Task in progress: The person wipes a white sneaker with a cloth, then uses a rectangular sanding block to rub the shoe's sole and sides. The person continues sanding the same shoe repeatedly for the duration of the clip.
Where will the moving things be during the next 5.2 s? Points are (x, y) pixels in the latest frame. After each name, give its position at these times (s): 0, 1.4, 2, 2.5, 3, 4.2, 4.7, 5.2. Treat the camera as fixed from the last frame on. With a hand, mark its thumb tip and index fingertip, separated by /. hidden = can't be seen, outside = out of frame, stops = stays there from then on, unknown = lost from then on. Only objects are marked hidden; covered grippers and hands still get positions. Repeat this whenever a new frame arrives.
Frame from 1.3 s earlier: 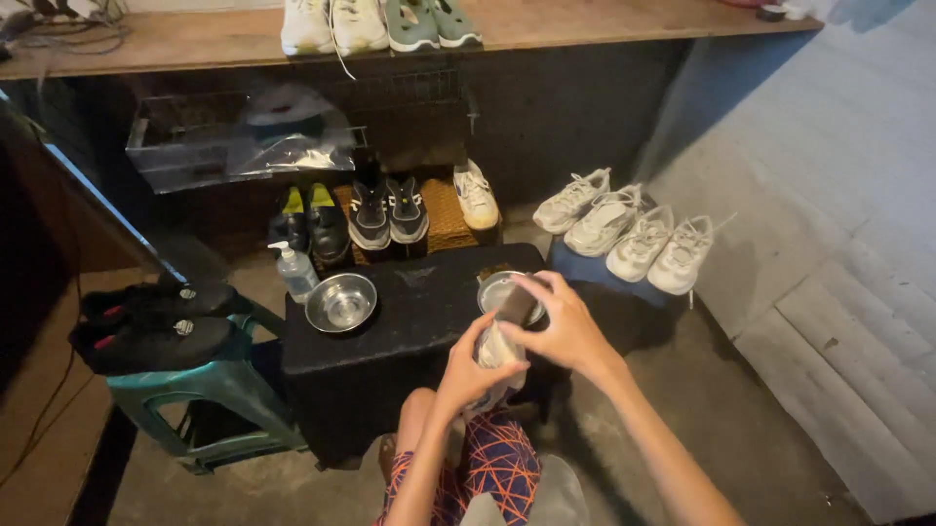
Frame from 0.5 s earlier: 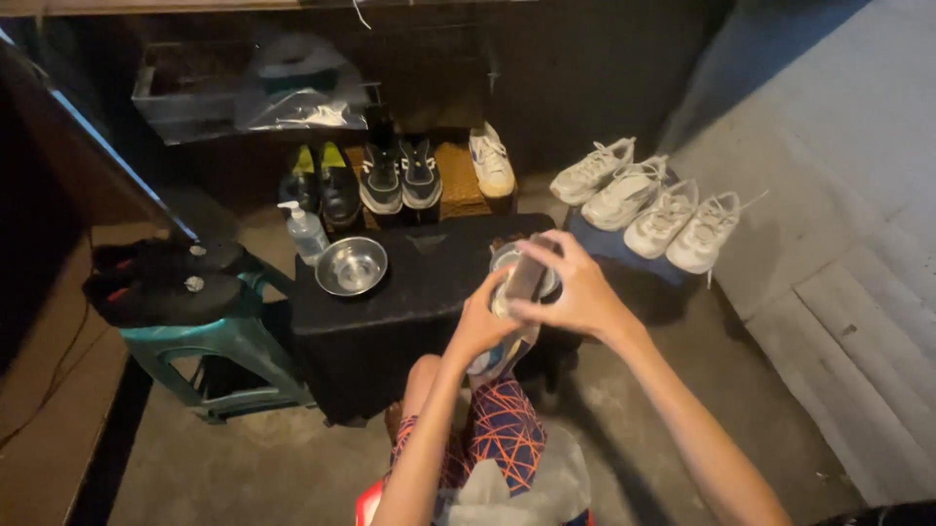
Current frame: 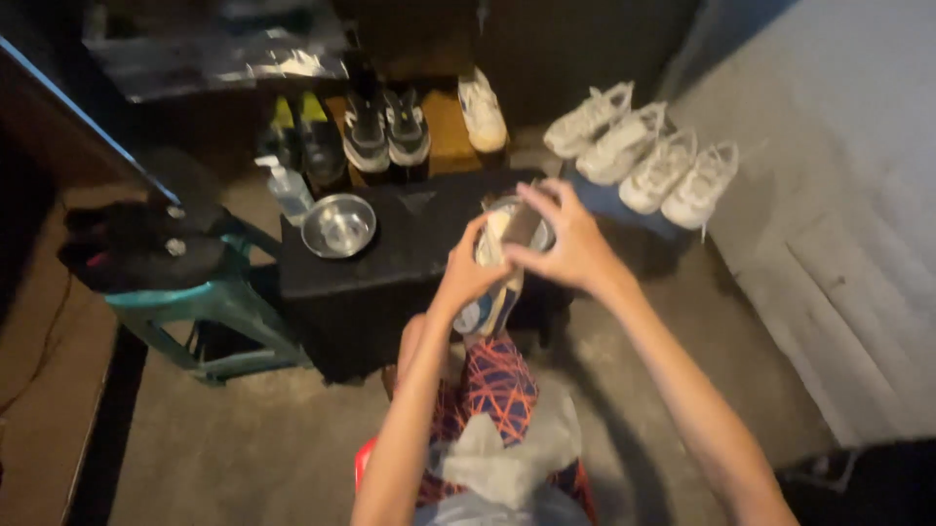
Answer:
white sneaker with tan sole: (491, 272) (497, 266) (490, 270) (491, 270) (498, 264) (508, 283) stops
rectangular brown sanding block: (522, 228) (532, 241) (521, 253) (522, 259) (533, 257) (550, 259) (549, 235) (549, 213)
left hand: (515, 266)/(495, 210) (521, 273)/(500, 215) (518, 273)/(493, 207) (518, 271)/(492, 206) (522, 279)/(496, 212) (549, 296)/(518, 234) stops
right hand: (506, 262)/(515, 193) (509, 279)/(528, 211) (505, 276)/(526, 209) (503, 278)/(526, 214) (513, 285)/(542, 220) (529, 278)/(562, 212) (533, 266)/(548, 202) (526, 246)/(537, 197)

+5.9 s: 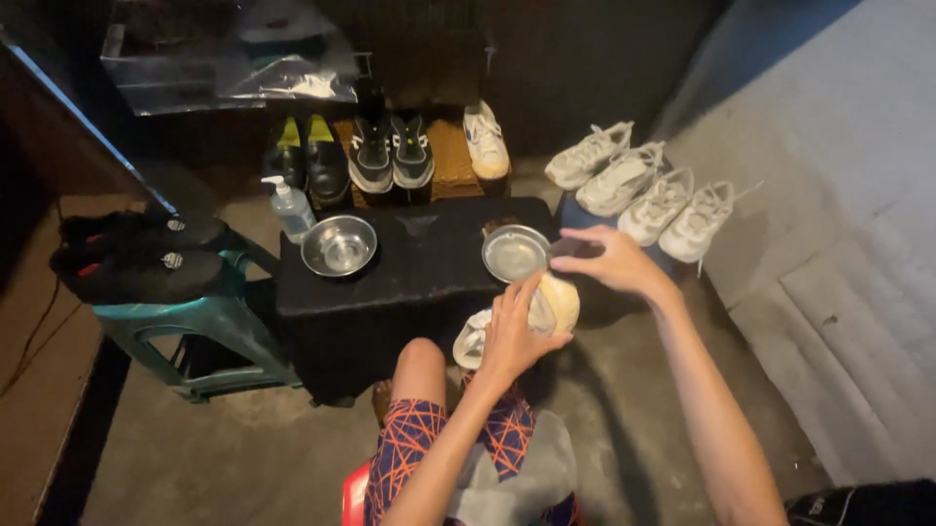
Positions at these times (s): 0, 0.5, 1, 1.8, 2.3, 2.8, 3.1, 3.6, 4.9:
white sneaker with tan sole: (521, 317) (517, 319) (516, 319) (500, 309) stops
rectangular brown sanding block: (573, 250) (564, 249) (559, 251) (536, 277) (537, 288) (541, 282) (537, 293) (539, 293) (544, 297)
left hand: (565, 344)/(538, 278) (560, 343)/(532, 277) (556, 341)/(526, 272) (531, 307)/(502, 257) (529, 314)/(506, 253) (530, 315)/(505, 255) (533, 317)/(506, 254) (534, 323)/(514, 258) (529, 316)/(504, 253)
right hand: (551, 272)/(558, 235) (543, 274)/(551, 233) (544, 268)/(547, 236) (525, 305)/(539, 235) (521, 317)/(540, 241) (526, 308)/(549, 236) (520, 318)/(546, 245) (522, 318)/(551, 246) (520, 333)/(549, 261)

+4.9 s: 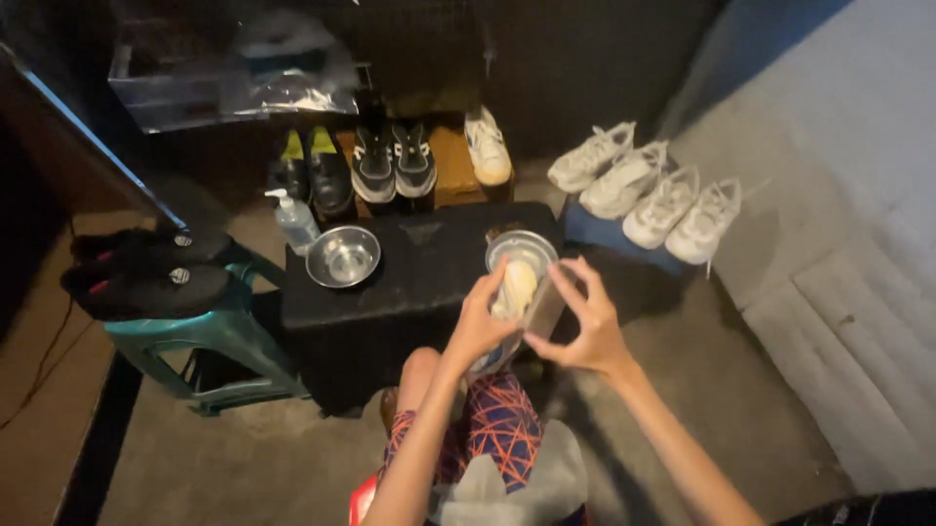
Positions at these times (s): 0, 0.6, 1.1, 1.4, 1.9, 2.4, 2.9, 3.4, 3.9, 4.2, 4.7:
white sneaker with tan sole: (506, 313) (511, 316) (512, 315) (510, 318) (512, 323) (519, 330) (517, 323) (517, 315) (512, 317) stops
rectangular brown sanding block: (547, 304) (570, 276) (560, 274) (545, 290) (545, 281) (560, 271) (551, 267) (564, 278) (561, 277) (551, 290) (555, 294)
left hand: (532, 323)/(506, 259) (547, 329)/(521, 263) (549, 328)/(520, 261) (548, 341)/(526, 270) (553, 343)/(529, 274) (557, 354)/(535, 282) (544, 348)/(518, 275) (543, 339)/(518, 271) (539, 333)/(510, 268) (543, 335)/(515, 268) (546, 340)/(519, 269)
right hand: (523, 341)/(551, 268) (539, 314)/(568, 252) (537, 315)/(546, 245) (534, 323)/(539, 250) (536, 319)/(540, 248) (542, 303)/(545, 249) (535, 308)/(545, 242) (532, 318)/(557, 254) (528, 315)/(551, 251) (530, 322)/(551, 257) (529, 334)/(547, 264)

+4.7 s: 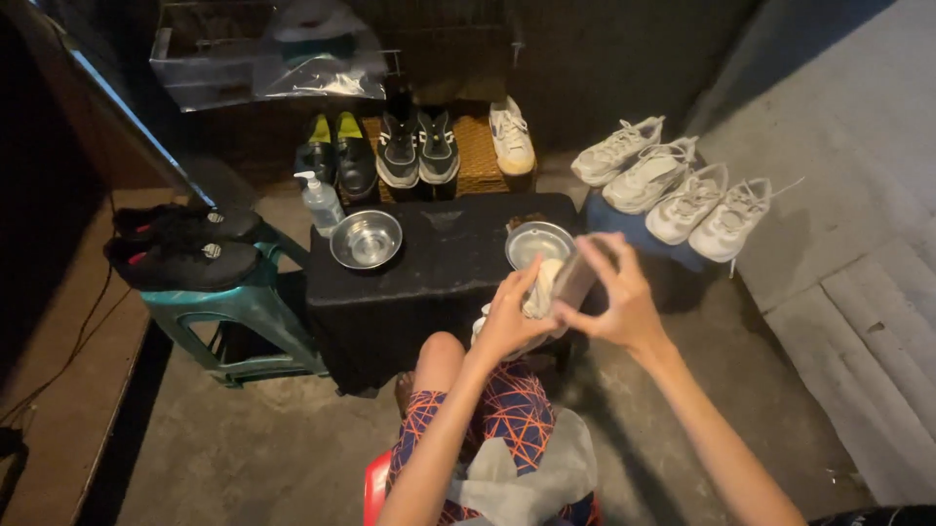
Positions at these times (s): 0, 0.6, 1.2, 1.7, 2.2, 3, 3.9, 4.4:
white sneaker with tan sole: (529, 304) (532, 297) (527, 297) (526, 304) (527, 314) (529, 322) (537, 332) (542, 337)
rectangular brown sanding block: (576, 279) (572, 281) (565, 302) (560, 297) (554, 295) (557, 272) (560, 284) (563, 288)
left hand: (564, 325)/(540, 254) (560, 318)/(534, 255) (547, 314)/(528, 248) (557, 320)/(537, 253) (562, 330)/(542, 259) (568, 343)/(545, 276) (576, 376)/(549, 297) (579, 381)/(551, 301)
right hand: (548, 317)/(569, 248) (552, 309)/(577, 245) (544, 331)/(565, 265) (543, 329)/(558, 261) (539, 321)/(551, 251) (547, 296)/(550, 236) (550, 315)/(543, 272) (550, 311)/(547, 275)

